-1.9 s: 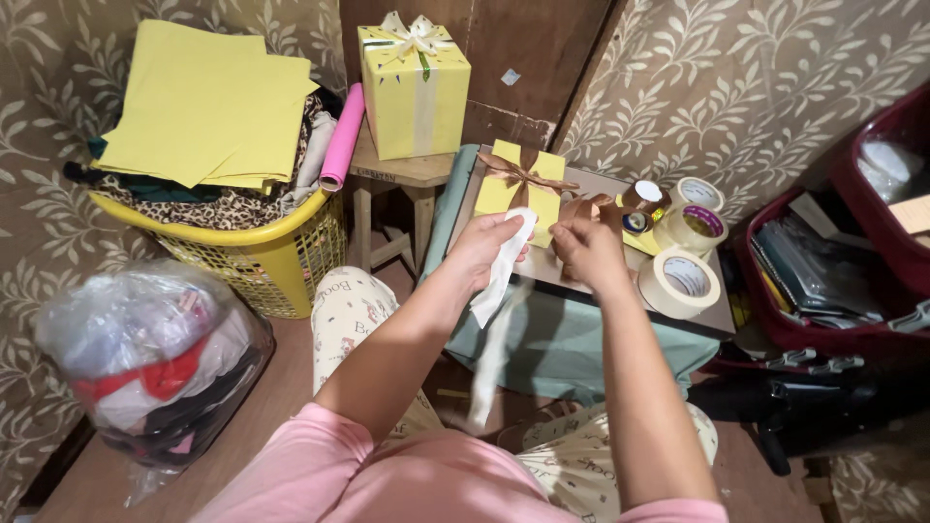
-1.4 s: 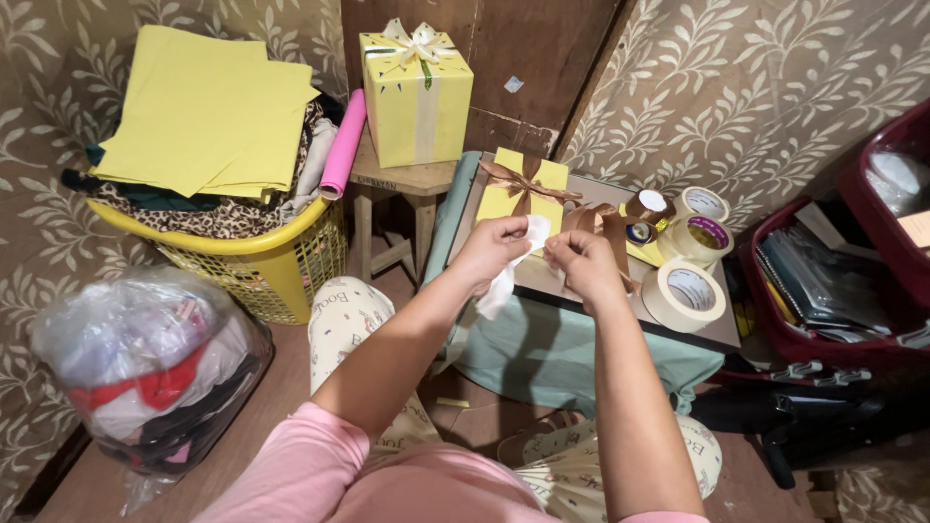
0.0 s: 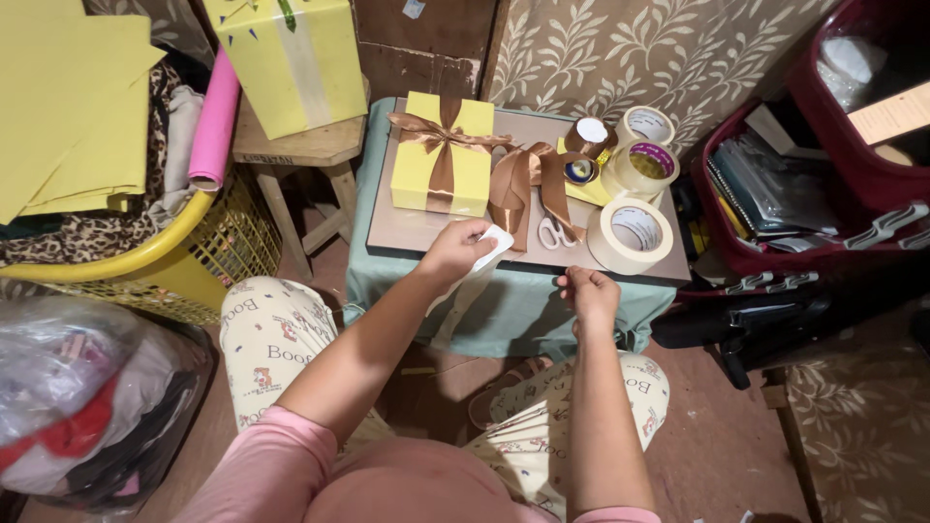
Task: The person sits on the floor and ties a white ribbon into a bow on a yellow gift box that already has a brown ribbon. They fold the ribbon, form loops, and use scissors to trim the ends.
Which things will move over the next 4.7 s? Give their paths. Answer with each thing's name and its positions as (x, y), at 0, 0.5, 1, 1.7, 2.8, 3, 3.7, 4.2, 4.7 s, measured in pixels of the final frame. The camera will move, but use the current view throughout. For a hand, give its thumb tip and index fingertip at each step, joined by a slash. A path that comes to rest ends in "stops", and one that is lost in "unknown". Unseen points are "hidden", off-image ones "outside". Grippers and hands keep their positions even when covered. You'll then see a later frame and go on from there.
white satin ribbon: (482, 259) (489, 254) (506, 261) (510, 226) (504, 259) stops
left hand: (497, 243)/(502, 239) (501, 238)/(507, 235) (519, 246)/(527, 240) (517, 199)/(540, 177) (507, 233)/(504, 243) (508, 250)/(507, 257) (516, 239)/(518, 237) (520, 226)/(517, 210) (521, 227)/(511, 194)
right hand: (573, 267)/(566, 273) (598, 260)/(592, 269) (647, 259)/(644, 278) (501, 246)/(505, 237) (519, 239)/(517, 225) (529, 240)/(524, 229) (541, 228)/(541, 227) (529, 235)/(534, 241) (534, 234)/(536, 237)

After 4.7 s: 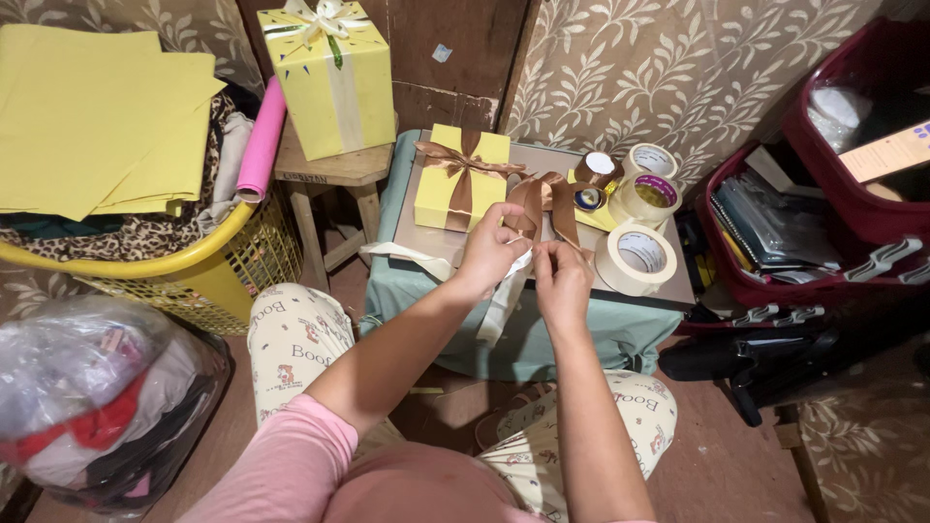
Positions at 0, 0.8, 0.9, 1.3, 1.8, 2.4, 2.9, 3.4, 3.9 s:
white satin ribbon: (513, 272) (527, 261) (531, 251) (502, 234) (491, 242) (496, 219) (501, 216) (501, 219) (497, 242)
left hand: (530, 242)/(522, 213) (533, 230)/(549, 215) (532, 223)/(550, 207) (492, 211)/(502, 187) (472, 234)/(492, 229) (507, 226)/(515, 216) (514, 227)/(516, 220) (513, 231)/(516, 221) (510, 217)/(513, 220)
right hand: (542, 248)/(544, 252) (554, 268)/(544, 267) (550, 276)/(540, 279) (537, 253)/(528, 258) (557, 204)/(547, 202) (530, 220)/(525, 228) (525, 224)/(520, 229) (524, 229)/(517, 232) (520, 243)/(524, 244)

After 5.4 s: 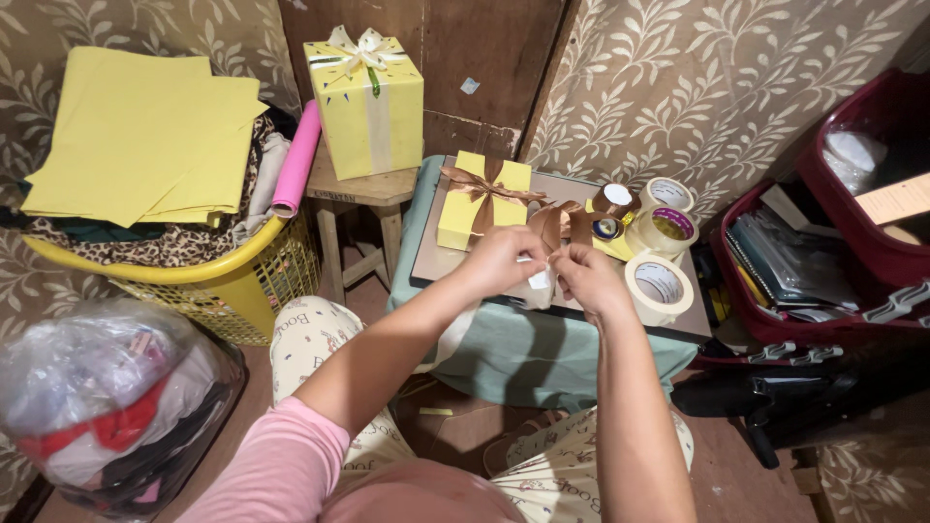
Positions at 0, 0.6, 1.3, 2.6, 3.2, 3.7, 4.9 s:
white satin ribbon: (536, 285) (498, 261) (529, 262) (543, 260) (552, 261) (504, 248) (519, 216)
left hand: (541, 266)/(539, 263) (528, 243)/(526, 246) (551, 245)/(551, 249) (554, 247)/(557, 251) (564, 243)/(568, 251) (512, 230)/(514, 238) (519, 192)/(519, 191)
right hand: (552, 258)/(549, 265) (643, 281)/(640, 281) (664, 319)/(669, 304) (694, 279)/(687, 279) (665, 263)/(667, 262) (624, 228)/(633, 237) (619, 249)/(618, 238)

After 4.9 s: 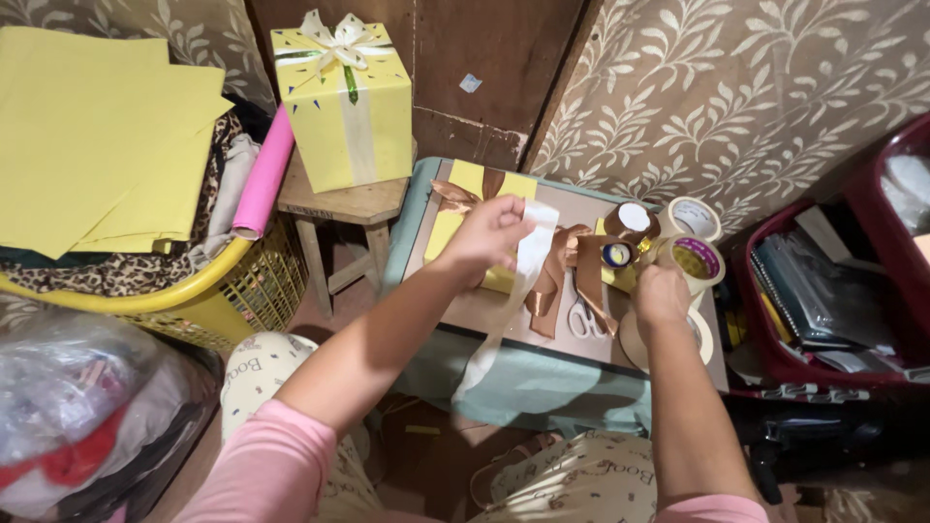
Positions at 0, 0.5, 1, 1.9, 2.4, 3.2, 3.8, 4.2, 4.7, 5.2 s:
white satin ribbon: (530, 254) (545, 255) (540, 273) (446, 270) (401, 298) (494, 322) (501, 311) (493, 298) (502, 308) (504, 336)
white-handled scissors: (583, 315) (583, 315) (583, 315) (583, 315) (583, 315) (592, 322) (554, 354) (522, 383) (522, 394) (538, 387)
left hand: (531, 226)/(532, 223) (549, 224)/(554, 221) (541, 237)/(547, 232) (297, 142)/(292, 127) (326, 166)/(353, 161) (509, 289)/(514, 287) (508, 265)/(516, 267) (499, 250)/(507, 255) (504, 255)/(523, 272) (522, 319)/(521, 321)
right hand: (645, 281)/(644, 267) (639, 277)/(642, 270) (542, 282)/(541, 278) (578, 376)/(575, 375) (581, 343)/(580, 329) (594, 349)/(602, 330) (559, 357)/(553, 315) (520, 363)/(498, 342) (504, 362)/(479, 354) (539, 354)/(519, 350)

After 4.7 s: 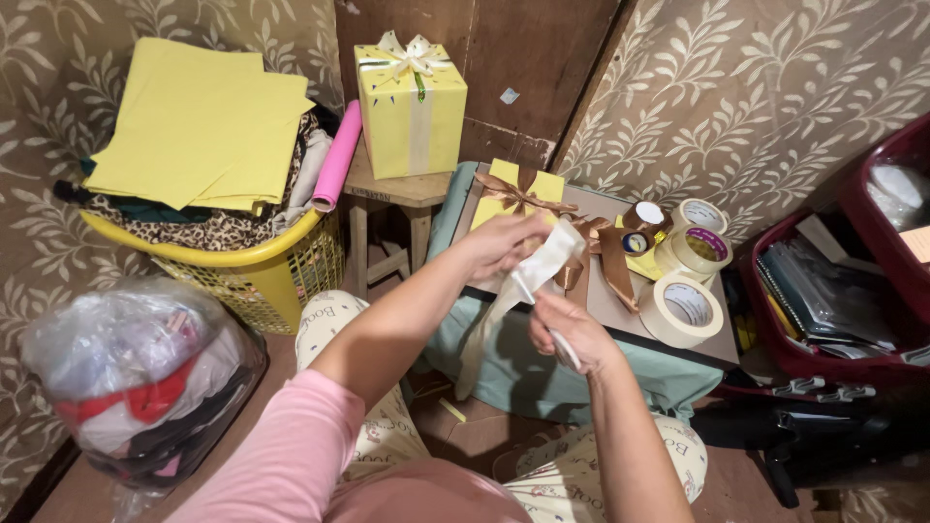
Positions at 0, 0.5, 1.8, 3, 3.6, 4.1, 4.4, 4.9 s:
white satin ribbon: (535, 267) (536, 292) (530, 275) (505, 292) (506, 291) (528, 293) (520, 286) (531, 285)
white-handled scissors: (554, 331) (568, 325) (628, 332) (598, 330) (559, 316) (528, 331) (576, 321) (563, 356)
left hand: (538, 221)/(552, 238) (552, 277)/(550, 280) (512, 265)/(515, 268) (486, 283)/(482, 290) (489, 303)/(487, 309) (509, 296)/(505, 303) (491, 289)/(485, 294) (505, 279)/(503, 285)
right hand: (538, 304)/(517, 301) (568, 297)/(552, 295) (654, 300)/(642, 293) (599, 313)/(593, 320) (554, 286)/(552, 295) (524, 308)/(515, 314) (578, 297)/(568, 304) (566, 323)/(540, 322)

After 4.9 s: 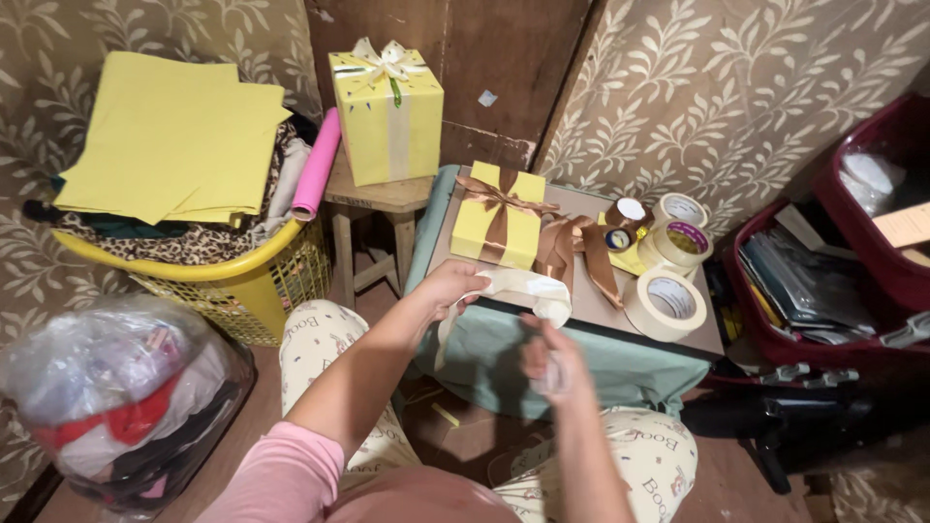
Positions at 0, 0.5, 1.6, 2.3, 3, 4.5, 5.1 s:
white satin ribbon: (516, 286) (519, 267) (486, 317) (481, 280) (552, 233) (489, 284) (489, 271)
white-handled scissors: (549, 356) (580, 289) (564, 303) (576, 309) hidden (593, 296) (593, 296)
loose brown satin ribbon: (574, 245) (574, 245) (574, 245) (574, 245) (574, 245) (590, 191) (549, 211)
left hand: (490, 281)/(489, 287) (484, 279)/(480, 285) (479, 299)/(489, 277) (516, 251)/(513, 245) (578, 155)/(575, 140) (515, 252)/(513, 251) (508, 204)/(522, 177)
right hand: (552, 323)/(526, 323) (578, 261)/(570, 265) (552, 271)/(544, 278) (587, 301)/(590, 294) (554, 242)/(545, 238) (646, 179)/(645, 179) (548, 211)/(545, 200)

